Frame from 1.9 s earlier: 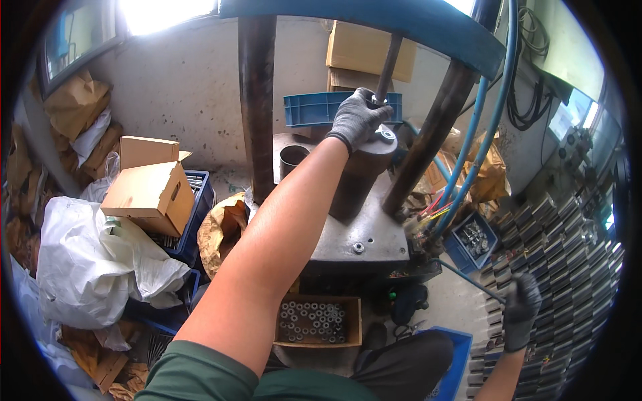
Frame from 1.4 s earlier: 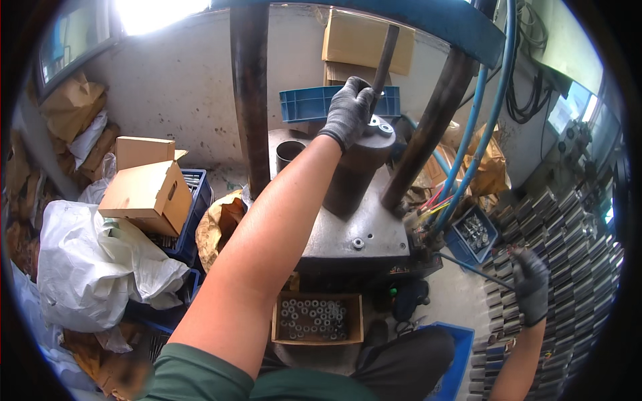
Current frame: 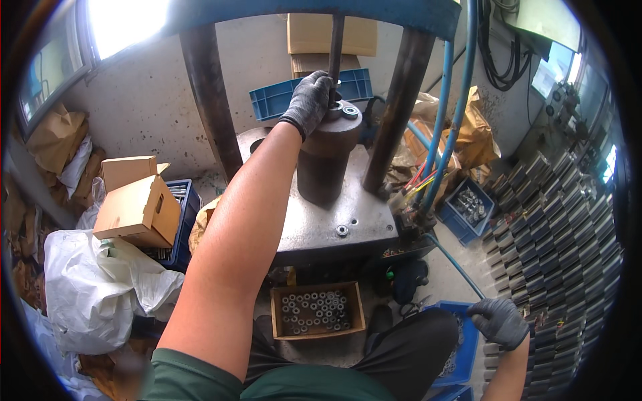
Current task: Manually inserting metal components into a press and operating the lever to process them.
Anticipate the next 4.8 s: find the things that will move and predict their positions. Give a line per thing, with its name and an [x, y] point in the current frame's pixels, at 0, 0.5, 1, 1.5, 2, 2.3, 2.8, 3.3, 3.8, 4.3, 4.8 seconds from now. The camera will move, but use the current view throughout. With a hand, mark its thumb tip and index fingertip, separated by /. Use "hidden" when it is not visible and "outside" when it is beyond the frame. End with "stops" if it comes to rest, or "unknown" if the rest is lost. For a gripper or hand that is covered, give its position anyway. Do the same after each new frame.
blue press lever with ball knob: [459, 269] [460, 269] [475, 234] [475, 212] [460, 252] [492, 271] [492, 271] [492, 271] [492, 271] [492, 271] [491, 245]
straight steel pressing tube: [336, 52] [336, 52] [336, 52] [337, 50] [343, 48] [346, 48] [345, 50] [345, 51] [281, 57] [292, 51] [312, 38]
small steel bearing: [342, 231] [342, 231] [342, 231] [342, 231] [342, 231] [342, 231] [342, 232] [345, 196] [348, 154] [350, 109] [348, 115]
left hand: [327, 78]/[336, 80] [326, 79]/[336, 82] [330, 82]/[338, 79] [314, 73]/[316, 66] [350, 77]/[342, 79] [350, 78]/[341, 80] [348, 80]/[340, 83] [350, 80]/[342, 83] [322, 68]/[320, 73] [330, 67]/[329, 74] [342, 59]/[337, 69]
right hand: [474, 319]/[472, 311] [476, 318]/[473, 310] [518, 200]/[517, 191] [516, 149]/[514, 151] [506, 251]/[509, 233] [408, 276]/[401, 262] [343, 235]/[346, 232] [356, 111]/[356, 102] [344, 112]/[347, 104] [343, 112]/[349, 106] [432, 233]/[437, 226]

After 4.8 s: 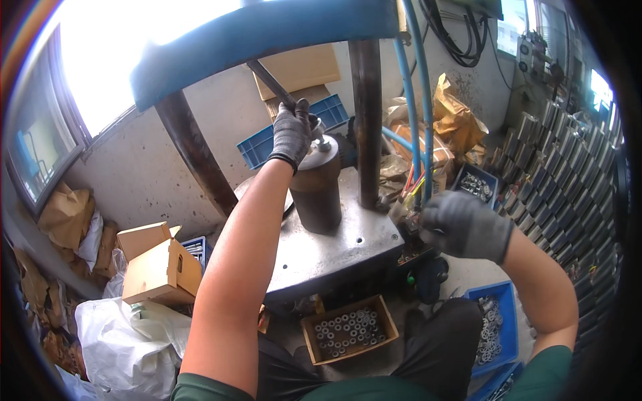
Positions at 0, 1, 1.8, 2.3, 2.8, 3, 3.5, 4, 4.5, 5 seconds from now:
blue press lever with ball knob: [476, 228] [472, 194] [471, 242] [472, 256] [473, 255] [474, 249] [477, 206] [465, 243] [473, 258] [476, 255]
straight steel pressing tube: [274, 85] [274, 80] [302, 69] [300, 70] [299, 70] [299, 71] [303, 69] [308, 69] [306, 70] [303, 72]
left hand: [305, 97]/[305, 107] [301, 94]/[300, 103] [322, 91]/[314, 98] [322, 93]/[313, 100] stops
right hand: [427, 232]/[432, 224] [472, 137]/[473, 108] [497, 275]/[492, 265] [487, 302]/[496, 299] [489, 303]/[496, 300] [494, 292]/[494, 283] [497, 153]/[497, 129] [499, 272]/[492, 259] [496, 302]/[491, 295] [498, 297]/[492, 289]

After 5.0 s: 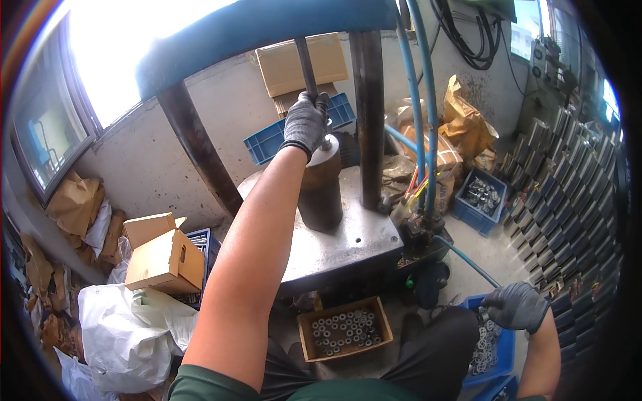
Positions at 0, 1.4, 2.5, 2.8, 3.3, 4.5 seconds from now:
blue press lever with ball knob: [471, 264] [475, 216] [471, 263] [471, 263] [468, 253] [472, 249]
straight steel pressing tube: [307, 70] [309, 69] [312, 70] [311, 71] [311, 71] [306, 236]
motor rotor with steel shaft: [326, 125] [328, 127] [328, 126] [329, 127] [328, 126] [338, 274]
left hand: [324, 96]/[317, 102] [327, 95]/[320, 103] [326, 95]/[319, 101] [326, 95]/[318, 101] [326, 96]/[318, 102] [318, 240]/[334, 249]
right hand: [494, 309]/[489, 299] [502, 161]/[500, 150] [493, 305]/[489, 298] [492, 310]/[488, 302] [502, 282]/[496, 272] [460, 282]/[456, 270]

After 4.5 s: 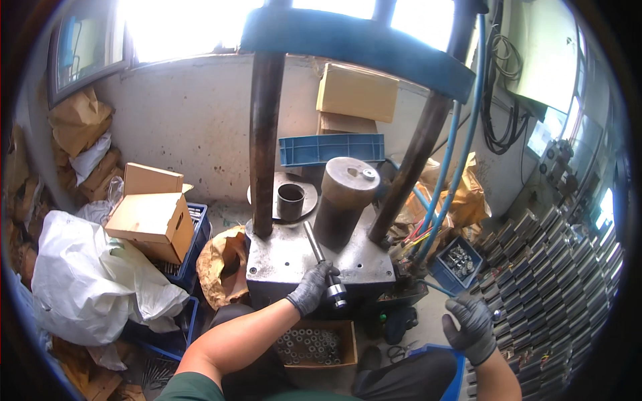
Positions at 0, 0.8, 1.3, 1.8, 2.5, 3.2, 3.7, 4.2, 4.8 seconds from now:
motor rotor with steel shaft: [335, 290] [363, 297] [356, 311] [342, 298] [374, 286] outside outside hidden hidden
left hand: [329, 254]/[337, 267] [357, 312]/[372, 298] [357, 298]/[358, 284] [348, 302]/[345, 284] [326, 278]/[325, 266] [318, 327]/[325, 323] [306, 333]/[314, 329] [296, 331]/[302, 326] [318, 343]/[317, 334]
right hand: [447, 316]/[448, 305] [382, 280]/[358, 290] [369, 276]/[345, 289] [386, 277]/[373, 282] [372, 298]/[374, 290] outside outside outside outside

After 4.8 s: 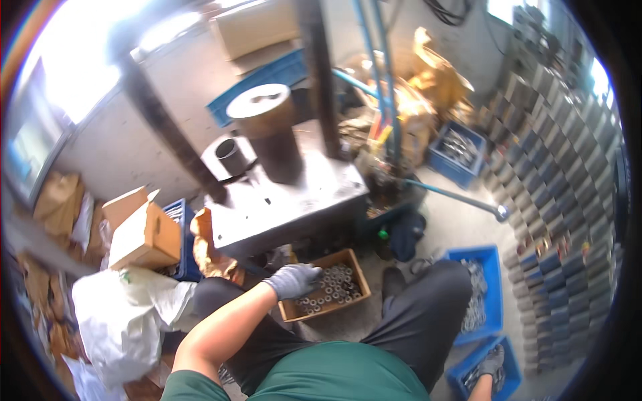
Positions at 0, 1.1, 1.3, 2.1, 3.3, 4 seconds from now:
left hand: [318, 286]/[315, 276] [348, 248]/[341, 237] [352, 246]/[346, 237] [367, 304]/[371, 294] [363, 295]/[367, 286] [364, 288]/[360, 275]
right hand: [497, 342]/[494, 341] [354, 277]/[352, 272] [348, 281]/[347, 276] [341, 290]/[345, 287] [343, 284]/[344, 281] [323, 287]/[326, 279]

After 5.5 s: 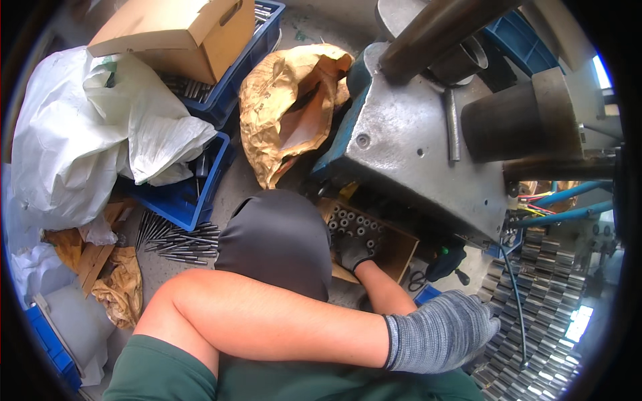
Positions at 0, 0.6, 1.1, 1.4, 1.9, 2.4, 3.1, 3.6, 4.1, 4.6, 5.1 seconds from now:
stack of small steel bearings: hidden [460, 229] [486, 176] stops
left hand: [471, 345]/[474, 332] [471, 363]/[469, 353] [473, 359]/[470, 350] [470, 373]/[471, 366] [476, 371]/[477, 365] [475, 374]/[477, 368] [477, 371]/[479, 365] [474, 368]/[477, 362] [475, 364]/[478, 359] [471, 362]/[476, 355] [469, 333]/[470, 318]
right hand: [338, 246]/[337, 236] [456, 249]/[454, 230] [485, 186]/[491, 165] [414, 259]/[415, 245] [355, 230]/[355, 222] [353, 236]/[357, 226] [343, 228]/[348, 220] [339, 233]/[336, 218] [342, 233]/[342, 225] [348, 231]/[349, 223] [358, 265]/[355, 252]

